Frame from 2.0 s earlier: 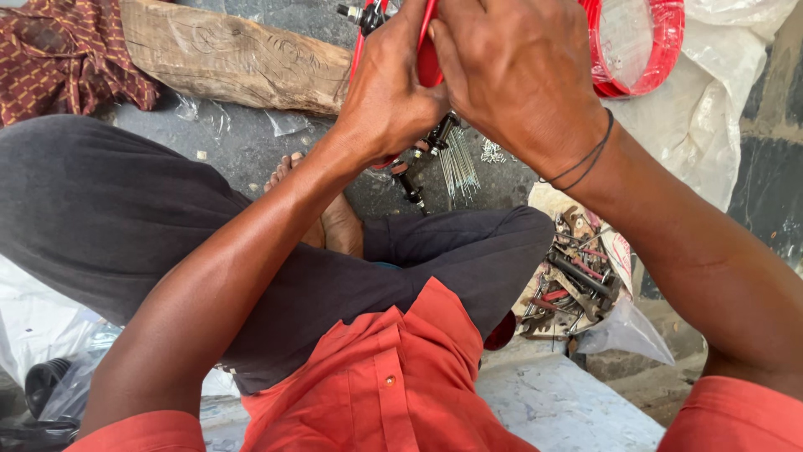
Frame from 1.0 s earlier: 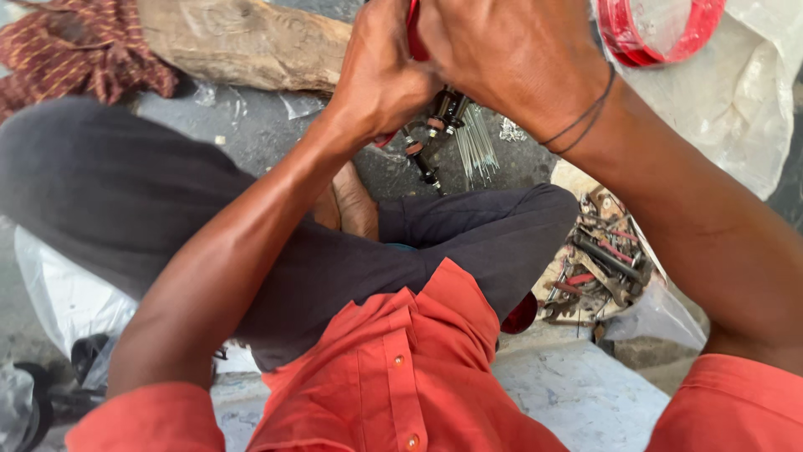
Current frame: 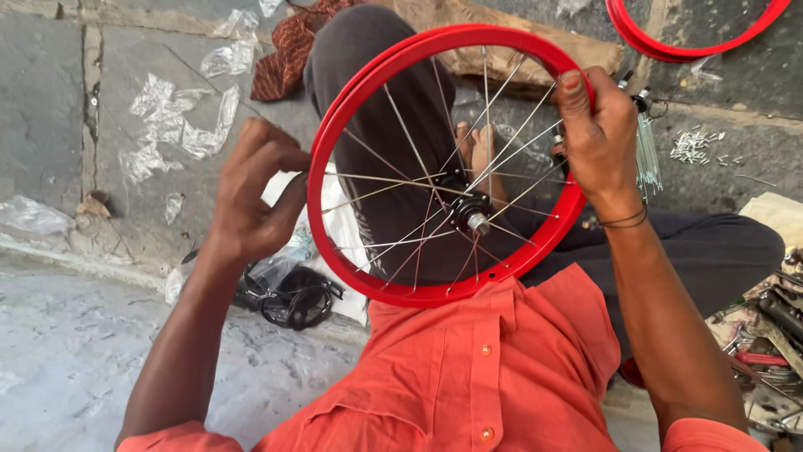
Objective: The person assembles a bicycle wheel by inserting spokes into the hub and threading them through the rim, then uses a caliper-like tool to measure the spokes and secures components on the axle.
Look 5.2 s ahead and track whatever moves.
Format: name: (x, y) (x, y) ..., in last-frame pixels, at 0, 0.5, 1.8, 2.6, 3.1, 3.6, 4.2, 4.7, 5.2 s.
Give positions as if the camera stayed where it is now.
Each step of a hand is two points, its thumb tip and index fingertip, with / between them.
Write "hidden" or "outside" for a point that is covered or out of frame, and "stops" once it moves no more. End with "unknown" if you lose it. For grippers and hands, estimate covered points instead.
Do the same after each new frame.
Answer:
red spoked bicycle wheel: (449, 167) (449, 161) (492, 165) (502, 167) (498, 164) (507, 155) (497, 156) (489, 172) (506, 200)
left hand: (307, 180)/(309, 161) (305, 193)/(303, 171) (373, 156)/(373, 139) (381, 148)/(384, 133) (369, 153)/(382, 137) (396, 221)/(383, 170) (401, 237)/(373, 208) (427, 252)/(391, 216) (390, 290)/(364, 248)
right hand: (571, 79)/(564, 108) (577, 81)/(565, 111) (455, 189)/(450, 189) (464, 180)/(456, 184) (458, 180)/(453, 182) (467, 166)/(461, 168) (442, 246)/(464, 194) (476, 233)/(486, 192) outside

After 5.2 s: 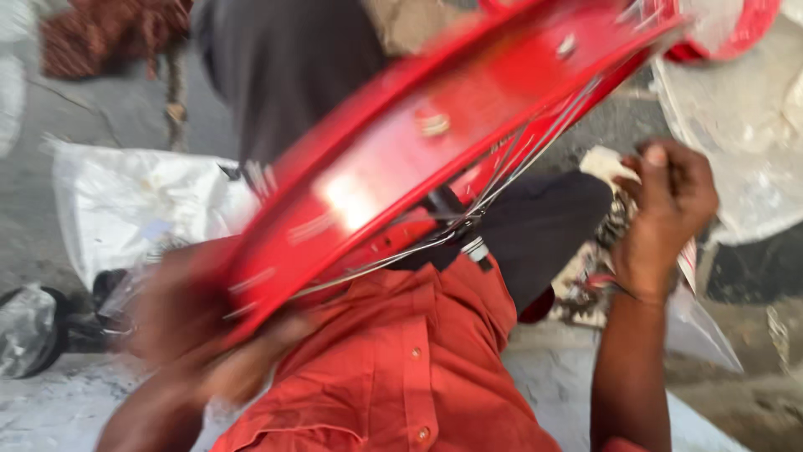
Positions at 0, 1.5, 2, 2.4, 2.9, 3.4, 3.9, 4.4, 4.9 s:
black wheel hub with axle: hidden (458, 116) (458, 116) (458, 116) (465, 126) (487, 120) (456, 125) (435, 144) (438, 156)
right hand: (655, 147)/(654, 145) outside outside (726, 215)/(733, 204) (543, 144)/(542, 137) (531, 133)/(523, 138) (501, 122)/(504, 119) (481, 121)/(493, 115) (485, 119)/(492, 114)

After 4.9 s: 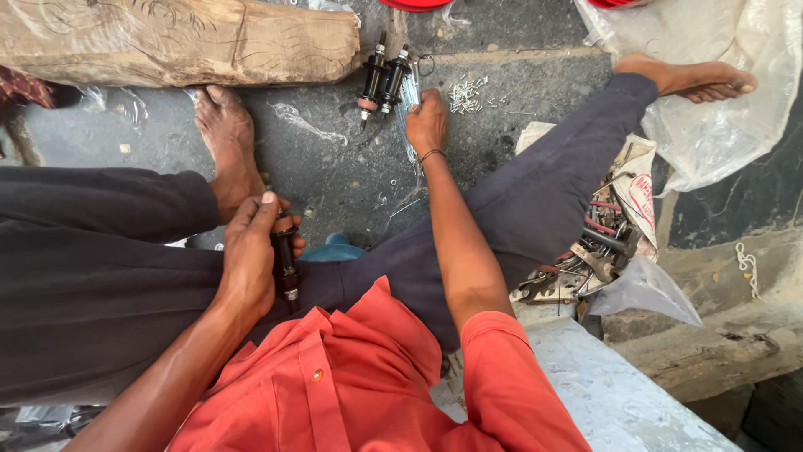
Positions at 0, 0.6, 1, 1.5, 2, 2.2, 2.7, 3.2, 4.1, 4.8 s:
black wheel hub with axle: (284, 255) (212, 332) (143, 410) hidden (94, 213) (94, 185) (118, 163) (185, 181) (181, 157) (185, 166)
bunch of metal spokes: (409, 116) (391, 110) (374, 122) (714, 224) (508, 150) (458, 126) (465, 70) (362, 94) (443, 114) (453, 130)
left hand: (269, 195)/(285, 208) (224, 242)/(255, 235) (225, 292)/(248, 262) (348, 121)/(335, 76) (306, 106)/(284, 64) (300, 112)/(282, 68) (304, 117)/(285, 78) (324, 141)/(317, 102) (317, 124)/(300, 81) (320, 146)/(299, 98)
right hand: (415, 106)/(422, 99) (402, 100)/(399, 100) (367, 108)/(370, 109) (643, 190)/(671, 162) (463, 139)/(524, 106) (425, 109)/(481, 80) (391, 86)/(402, 68) (329, 92)/(346, 70) (407, 102)/(450, 95) (404, 120)/(445, 99)

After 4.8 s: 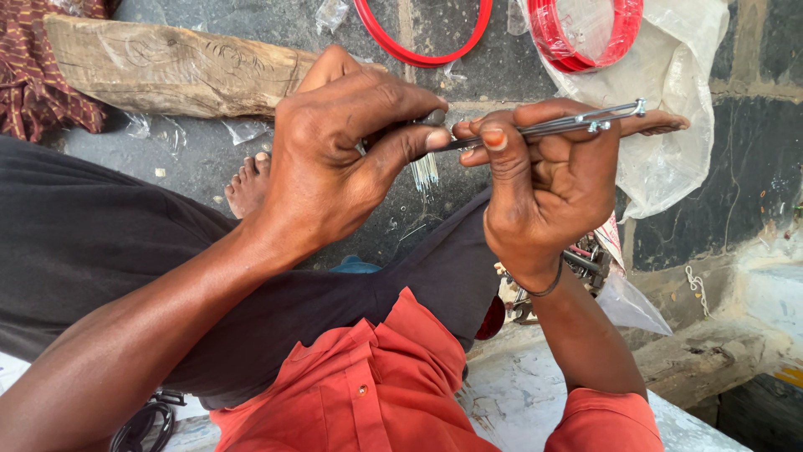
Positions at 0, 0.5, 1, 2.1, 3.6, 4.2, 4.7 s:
bunch of metal spokes: (546, 127) (510, 138) (643, 112) (471, 125) (551, 115) (549, 89) (546, 95)
left hand: (442, 142)/(435, 106) (441, 138)/(432, 106) (444, 131)/(433, 105) (438, 133)/(437, 108) (437, 132)/(433, 105) stops
right hand: (502, 124)/(534, 108) (486, 130)/(510, 120) (592, 94)/(610, 82) (474, 143)/(480, 128) (521, 94)/(561, 95) (496, 118)/(504, 117) (525, 64)/(554, 71)

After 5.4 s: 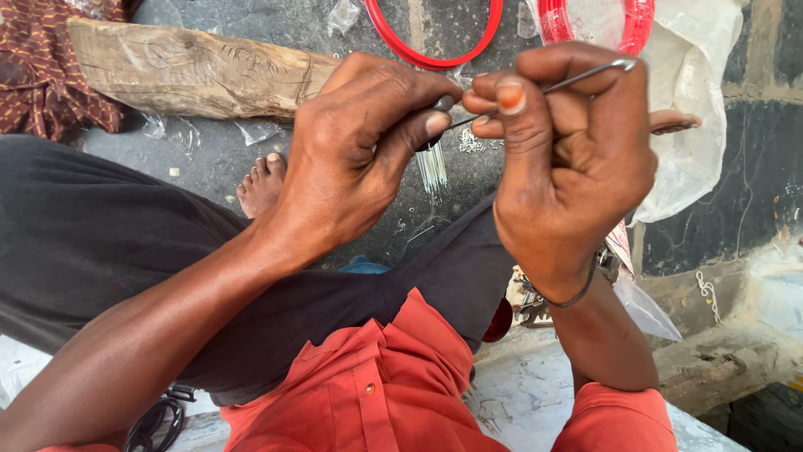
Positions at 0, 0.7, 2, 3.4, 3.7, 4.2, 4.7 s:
black wheel hub with axle: (433, 118) (416, 90) (441, 50) (449, 110) (457, 108) (448, 101) (449, 105)
small bunch of metal spokes: hidden hidden (465, 127) (664, 64) (607, 71) (656, 66) (601, 40)
left hand: (442, 121)/(445, 96) (420, 83)/(425, 74) (462, 63)/(455, 37) (471, 110)/(469, 88) (476, 112)/(473, 88) (463, 100)/(469, 79) (465, 101)/(473, 80)
right hand: (513, 73)/(532, 67) (337, 234)/(325, 225) (465, 133)/(464, 132) (612, 72)/(638, 51) (569, 65)/(615, 69) (615, 82)/(659, 48) (540, 101)/(539, 73)

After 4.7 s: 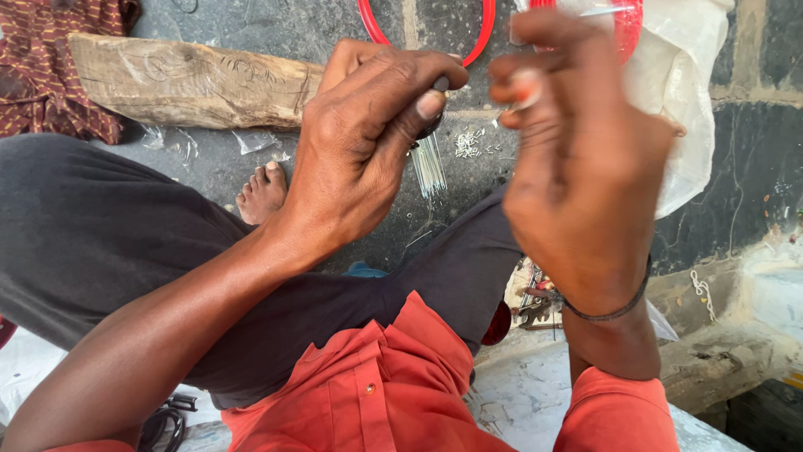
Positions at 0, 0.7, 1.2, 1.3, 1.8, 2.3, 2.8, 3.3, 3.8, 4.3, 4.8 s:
black wheel hub with axle: (430, 105) (437, 107) (434, 106) (442, 108) (505, 125) (504, 121) (439, 116) (450, 189) (465, 167) (454, 150) (406, 145)
small bunch of metal spokes: (571, 38) (498, 83) hidden hidden hidden hidden hidden hidden hidden hidden hidden
left hand: (445, 101)/(452, 80) (451, 102)/(458, 83) (443, 95)/(443, 85) (451, 101)/(452, 88) (509, 120)/(512, 106) (514, 102)/(519, 83) (431, 49)/(438, 47) (457, 144)/(469, 122) (392, 30)/(418, 78) (389, 28)/(409, 87) (301, 2)/(349, 66)
right hand: (517, 98)/(513, 72) (501, 75)/(519, 80) (458, 126)/(461, 123) (457, 129)/(460, 122) (448, 147)/(498, 101) (422, 143)/(470, 93) (557, 200)/(561, 155) (496, 140)/(523, 103) (436, 164)/(449, 166) (427, 170)/(436, 163) (448, 161)/(450, 162)

